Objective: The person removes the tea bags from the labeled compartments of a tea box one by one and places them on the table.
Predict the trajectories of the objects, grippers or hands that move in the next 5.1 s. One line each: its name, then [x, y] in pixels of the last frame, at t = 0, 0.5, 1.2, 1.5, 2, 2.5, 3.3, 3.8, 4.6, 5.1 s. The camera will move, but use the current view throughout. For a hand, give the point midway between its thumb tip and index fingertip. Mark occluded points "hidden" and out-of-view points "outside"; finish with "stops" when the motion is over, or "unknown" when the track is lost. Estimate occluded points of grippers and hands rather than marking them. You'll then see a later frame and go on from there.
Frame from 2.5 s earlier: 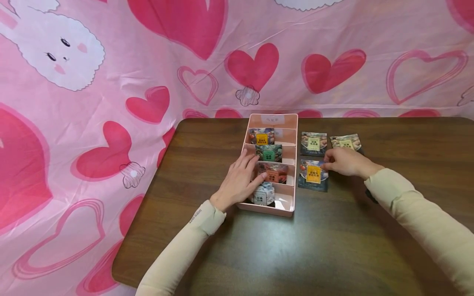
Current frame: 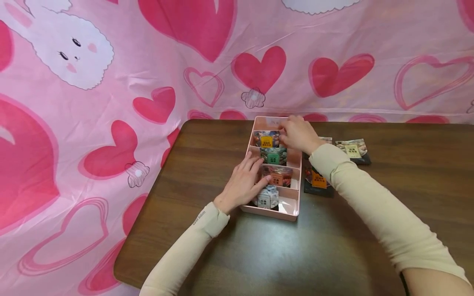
yellow-label tea bag: [267, 141] [267, 140] [265, 143] [266, 142] [266, 143] [275, 140] [291, 135] [305, 142] [343, 163] [359, 178]
right hand: [281, 133] [279, 135] [273, 142] [272, 143] [273, 143] [281, 135] [301, 127] [318, 131] [355, 151] [369, 164]

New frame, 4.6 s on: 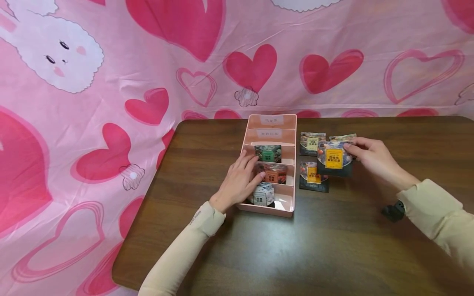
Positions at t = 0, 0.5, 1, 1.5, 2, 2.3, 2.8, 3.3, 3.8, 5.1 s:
yellow-label tea bag: [334, 159] [350, 172] [356, 178] stops
right hand: [347, 147] [361, 159] [369, 169] [368, 172] [366, 174] [366, 172] [361, 171] [331, 161] [299, 151] [280, 150]

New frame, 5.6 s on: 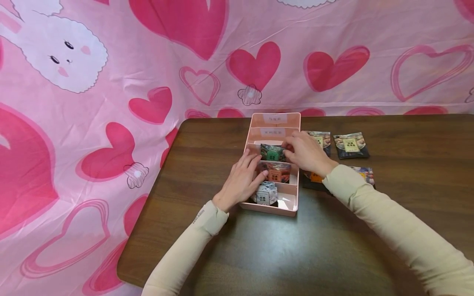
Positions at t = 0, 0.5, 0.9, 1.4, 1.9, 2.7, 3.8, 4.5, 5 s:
green-label tea bag: [273, 154] [272, 154] [272, 154] [273, 154] [274, 153] [281, 143] [297, 145] [318, 159] [328, 174]
right hand: [284, 151] [282, 157] [282, 157] [284, 153] [284, 150] [292, 138] [312, 140] [338, 156] [348, 172]

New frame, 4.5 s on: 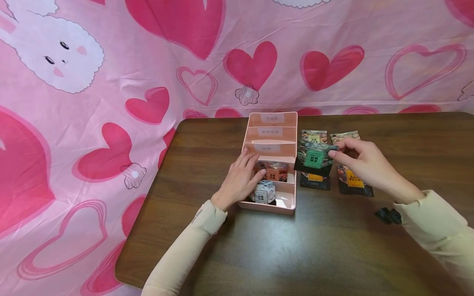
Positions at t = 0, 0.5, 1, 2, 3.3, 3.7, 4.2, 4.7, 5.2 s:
green-label tea bag: [315, 158] [325, 172] [323, 188] [317, 212] stops
right hand: [334, 154] [344, 170] [339, 185] [335, 207] [334, 210] [335, 210] [336, 210] [323, 195] [296, 176]

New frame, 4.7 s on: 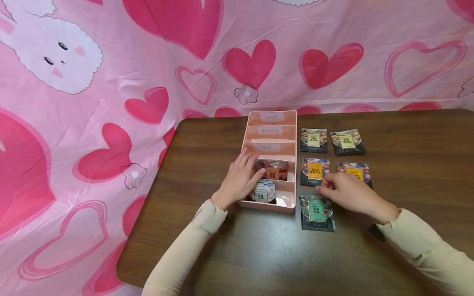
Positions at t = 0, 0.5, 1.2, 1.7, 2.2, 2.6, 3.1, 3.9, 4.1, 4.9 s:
right hand: [322, 193] [295, 175] [290, 175] [286, 168] [287, 170] [291, 174] [287, 179] [280, 174] [280, 174] [286, 162]

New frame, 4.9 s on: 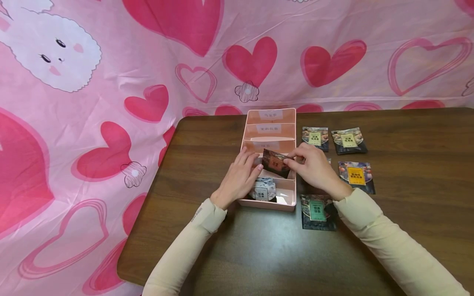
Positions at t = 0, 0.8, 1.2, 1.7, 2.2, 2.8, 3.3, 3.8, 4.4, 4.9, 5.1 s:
red-label tea bag: [276, 163] [279, 160] [282, 159] [291, 159] [302, 163] [323, 171] [350, 184] [371, 201] [369, 218] stops
right hand: [287, 161] [292, 158] [297, 157] [307, 157] [317, 160] [342, 168] [369, 181] [390, 194] [382, 208] [378, 211] [378, 212]

